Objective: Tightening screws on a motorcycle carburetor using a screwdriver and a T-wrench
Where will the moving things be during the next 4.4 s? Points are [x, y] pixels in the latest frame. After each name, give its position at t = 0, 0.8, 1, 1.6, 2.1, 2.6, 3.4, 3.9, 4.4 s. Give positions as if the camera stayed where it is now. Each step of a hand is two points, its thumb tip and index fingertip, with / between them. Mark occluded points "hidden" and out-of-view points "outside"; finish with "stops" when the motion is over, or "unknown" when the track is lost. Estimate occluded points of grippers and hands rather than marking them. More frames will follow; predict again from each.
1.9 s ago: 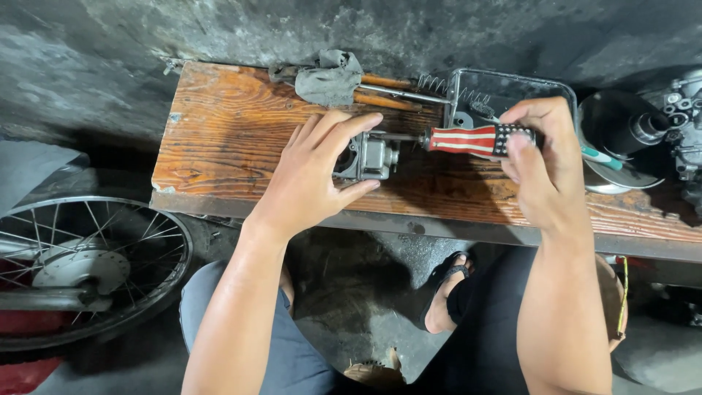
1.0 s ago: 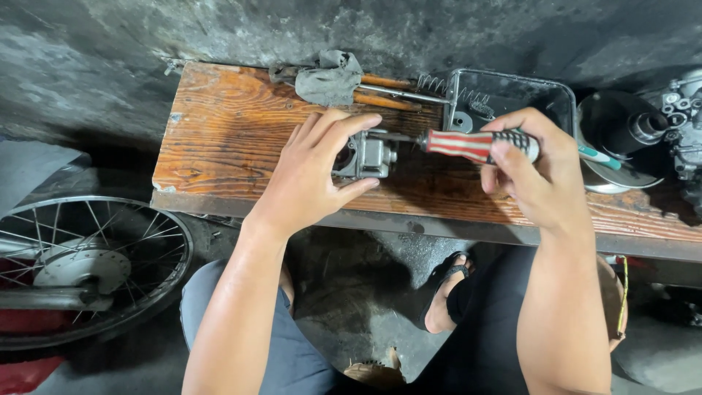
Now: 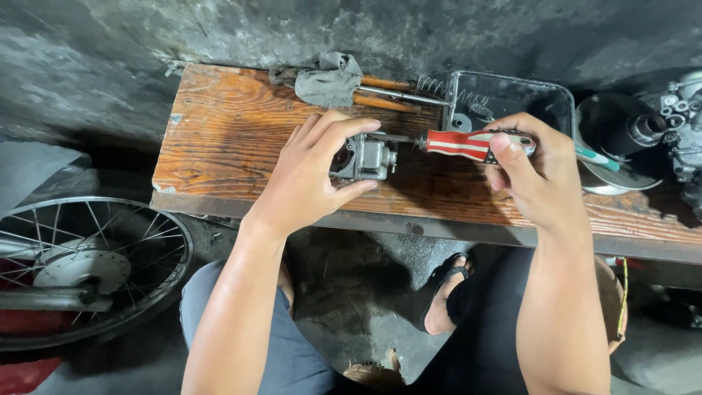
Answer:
grey metal carburetor: [363, 157] [364, 159] [364, 158] [365, 158] [365, 159] [365, 158] [365, 159] [365, 159] [345, 131]
stars-and-stripes screwdriver: [457, 144] [462, 145] [460, 146] [461, 145] [461, 145] [462, 145] [461, 144] [460, 144] [505, 161]
left hand: [374, 185]/[374, 127] [374, 186]/[374, 129] [375, 186]/[377, 131] [375, 187]/[376, 132] [375, 186]/[376, 133] [376, 186]/[377, 133] [375, 185]/[376, 131] [375, 186]/[377, 131] [365, 161]/[344, 102]
right hand: [494, 134]/[484, 144] [491, 149]/[486, 137] [493, 144]/[482, 140] [495, 136]/[483, 138] [496, 134]/[483, 139] [498, 133]/[484, 141] [500, 131]/[485, 139] [500, 130]/[483, 140] [549, 173]/[552, 158]

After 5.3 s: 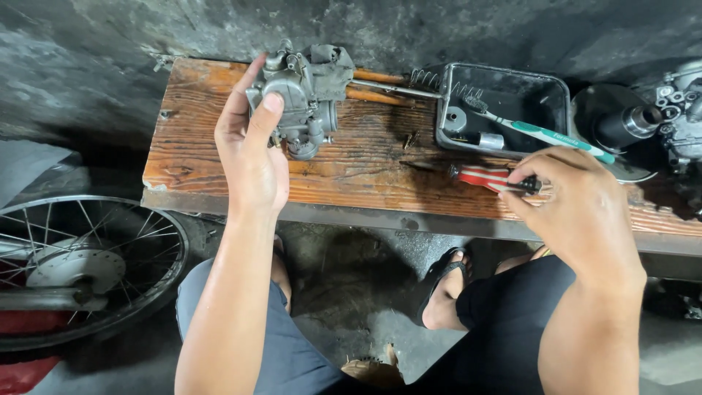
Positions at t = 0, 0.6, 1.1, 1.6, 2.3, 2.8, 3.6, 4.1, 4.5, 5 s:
grey metal carburetor: [290, 106] [294, 104] [285, 102] [265, 113] [306, 107] [325, 117] [266, 92] [314, 108] [337, 121] [355, 130]
stars-and-stripes screwdriver: [478, 176] [472, 166] [506, 163] stops
grey rag: [332, 70] [332, 70] [307, 68] [235, 78] [333, 91] [364, 78] [318, 42] [307, 77] stops
left hand: [278, 97]/[261, 60] [278, 100]/[261, 63] [302, 114]/[275, 79] [317, 116]/[255, 73] [340, 128]/[285, 76] [341, 143]/[310, 91] [281, 97]/[228, 59] [331, 133]/[268, 63] [355, 145]/[315, 86] [337, 128]/[340, 100]
right hand: [510, 193]/[519, 182] [489, 165]/[492, 149] [354, 98]/[330, 46] [311, 115]/[329, 110] [392, 106]/[424, 64] [417, 89]/[424, 67] [365, 23]/[363, 11] [398, 65]/[382, 42] [428, 143]/[426, 103] [407, 139]/[404, 103]

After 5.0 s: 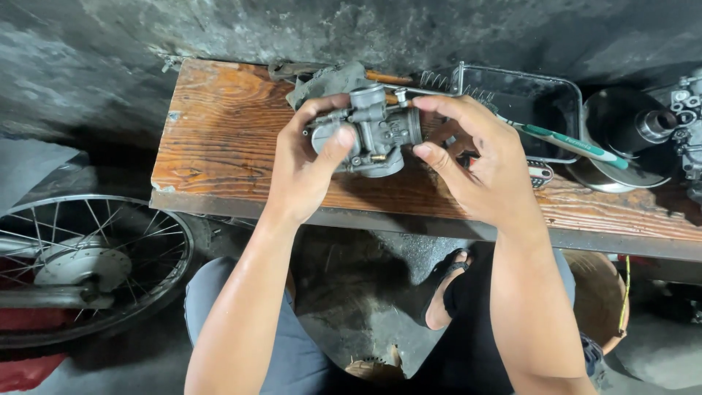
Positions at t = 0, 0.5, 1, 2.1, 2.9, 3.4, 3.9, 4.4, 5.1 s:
grey metal carburetor: [365, 134] [343, 110] [362, 130] [363, 133] [363, 134] [357, 107] [340, 108] [355, 121] [360, 127]
small brass screw: [417, 144] [417, 144] [417, 144] [417, 144] [412, 138] [402, 138] [407, 131] [399, 138] [394, 146]
left hand: [349, 132]/[350, 102] [361, 144]/[319, 96] [373, 166]/[345, 103] [377, 169]/[345, 121] [380, 172]/[342, 113] [367, 150]/[352, 117] [325, 121]/[360, 102] [323, 118]/[382, 109] [333, 124]/[380, 126]
right hand: [418, 143]/[416, 107] [431, 138]/[423, 134] [418, 131]/[416, 93] [419, 135]/[423, 127] [410, 140]/[420, 137] [402, 136]/[406, 135] [410, 133]/[418, 124] [404, 152]/[416, 135] [395, 161]/[411, 141]

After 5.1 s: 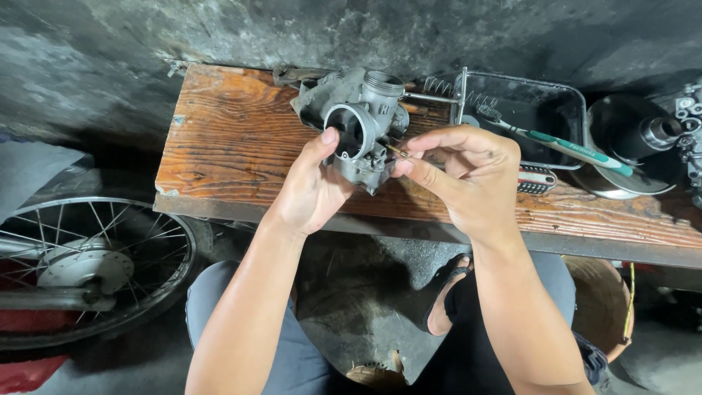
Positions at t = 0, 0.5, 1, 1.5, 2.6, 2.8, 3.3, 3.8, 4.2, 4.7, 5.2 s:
grey metal carburetor: [363, 132] [362, 129] [362, 132] [364, 129] [360, 121] [349, 117] [356, 117] [358, 118] [357, 118] [317, 106] [294, 94]
left hand: [336, 129]/[383, 131] [331, 130]/[380, 126] [332, 134]/[383, 132] [339, 135]/[378, 131] [334, 132]/[370, 117] [318, 124]/[370, 106] [331, 130]/[378, 116] [340, 138]/[347, 92] [344, 139]/[341, 89] [297, 113]/[323, 86] [270, 96]/[304, 83]
right hand: [398, 166]/[414, 146] [401, 162]/[415, 146] [399, 165]/[410, 151] [398, 159]/[405, 146] [400, 155]/[410, 146] [402, 159]/[410, 152] [388, 161]/[398, 152] [388, 155]/[396, 149] [388, 149]/[392, 148] [408, 102]/[411, 105] [429, 88]/[424, 82]

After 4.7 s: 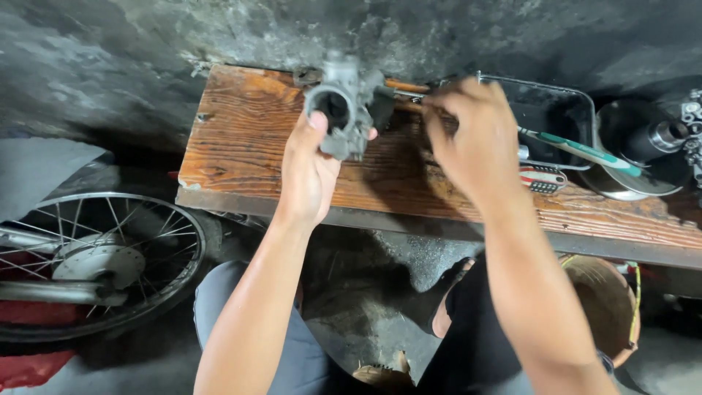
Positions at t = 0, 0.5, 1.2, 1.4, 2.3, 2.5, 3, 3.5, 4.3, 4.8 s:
grey metal carburetor: [339, 108] [316, 97] [331, 100] [341, 100] [367, 113] [366, 113] [365, 111] [367, 109] [372, 112] [373, 111]
steel T-wrench: [415, 95] [422, 91] [537, 68] [550, 116] [534, 118] [533, 117] [534, 118] [526, 121] [532, 115] [526, 117]
left hand: [321, 114]/[344, 89] [295, 97]/[325, 86] [309, 106]/[346, 93] [317, 109]/[357, 91] [343, 119]/[379, 107] [342, 119]/[379, 106] [344, 119]/[377, 103] [356, 127]/[368, 102] [358, 127]/[368, 99] [360, 124]/[373, 100]
right hand: [423, 106]/[425, 109] [441, 94]/[436, 89] [528, 132]/[516, 110] [559, 150]/[556, 126] [559, 115]/[535, 115] [556, 116]/[532, 117] [551, 117]/[529, 117] [551, 120]/[531, 114] [577, 117]/[564, 89] [572, 113]/[556, 107]

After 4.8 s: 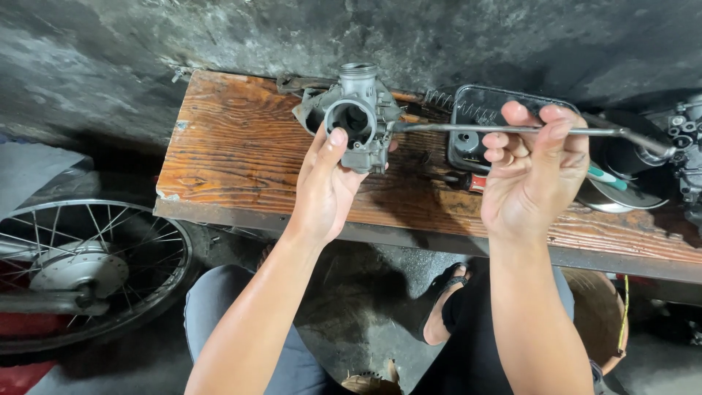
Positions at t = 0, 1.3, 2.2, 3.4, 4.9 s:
steel T-wrench: [513, 129] [494, 134] stops
left hand: [344, 133]/[359, 107] [329, 127]/[364, 110] [331, 126]/[356, 106] [328, 123]/[362, 111] [335, 127]/[356, 105]
right hand: [561, 124]/[546, 118] [540, 127]/[533, 109] [550, 133]/[523, 112] [558, 125]/[530, 113] [540, 126]/[530, 130]

